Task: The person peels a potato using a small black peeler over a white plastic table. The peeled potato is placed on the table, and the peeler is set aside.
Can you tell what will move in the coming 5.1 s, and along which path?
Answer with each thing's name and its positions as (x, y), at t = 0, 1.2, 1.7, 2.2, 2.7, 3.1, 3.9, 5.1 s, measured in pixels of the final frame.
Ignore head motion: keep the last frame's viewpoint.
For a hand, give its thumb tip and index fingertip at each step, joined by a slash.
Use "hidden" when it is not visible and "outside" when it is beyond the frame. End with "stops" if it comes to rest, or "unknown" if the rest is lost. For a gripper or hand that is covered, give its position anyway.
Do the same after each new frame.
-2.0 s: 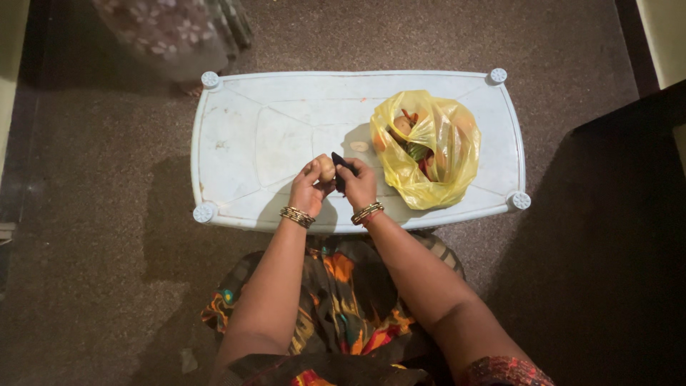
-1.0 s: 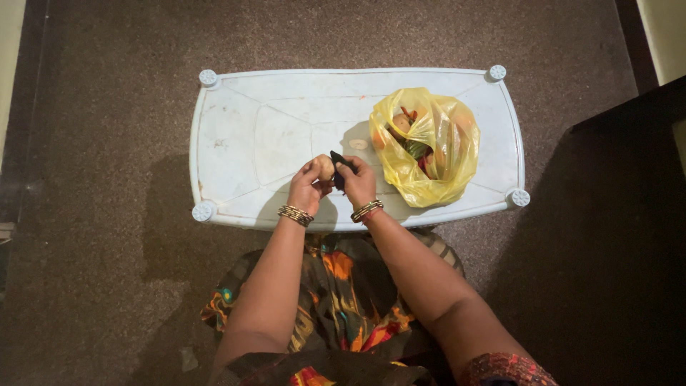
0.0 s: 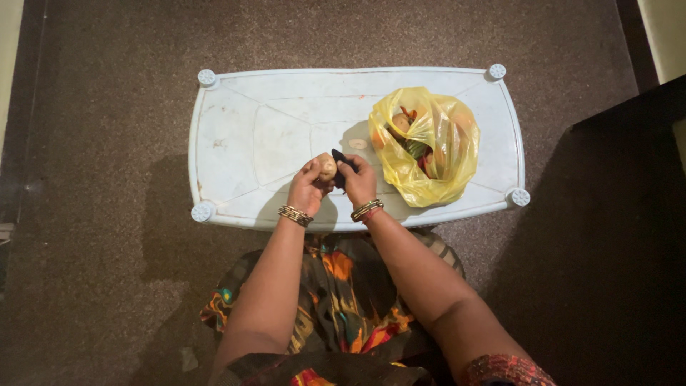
small brown potato: (325, 166) (322, 164) (323, 163) (324, 161) (325, 163) (323, 162) (272, 118) (293, 114)
left hand: (314, 160)/(323, 159) (314, 159)/(322, 156) (318, 163)/(323, 155) (318, 162)/(323, 153) (318, 162)/(322, 152) (315, 162)/(318, 150) (283, 125)/(269, 109) (305, 125)/(291, 104)
right hand: (340, 162)/(339, 159) (337, 162)/(337, 159) (338, 161)/(337, 158) (340, 161)/(339, 158) (339, 160)/(338, 156) (341, 155)/(342, 153) (350, 149)/(351, 146) (346, 151)/(346, 149)

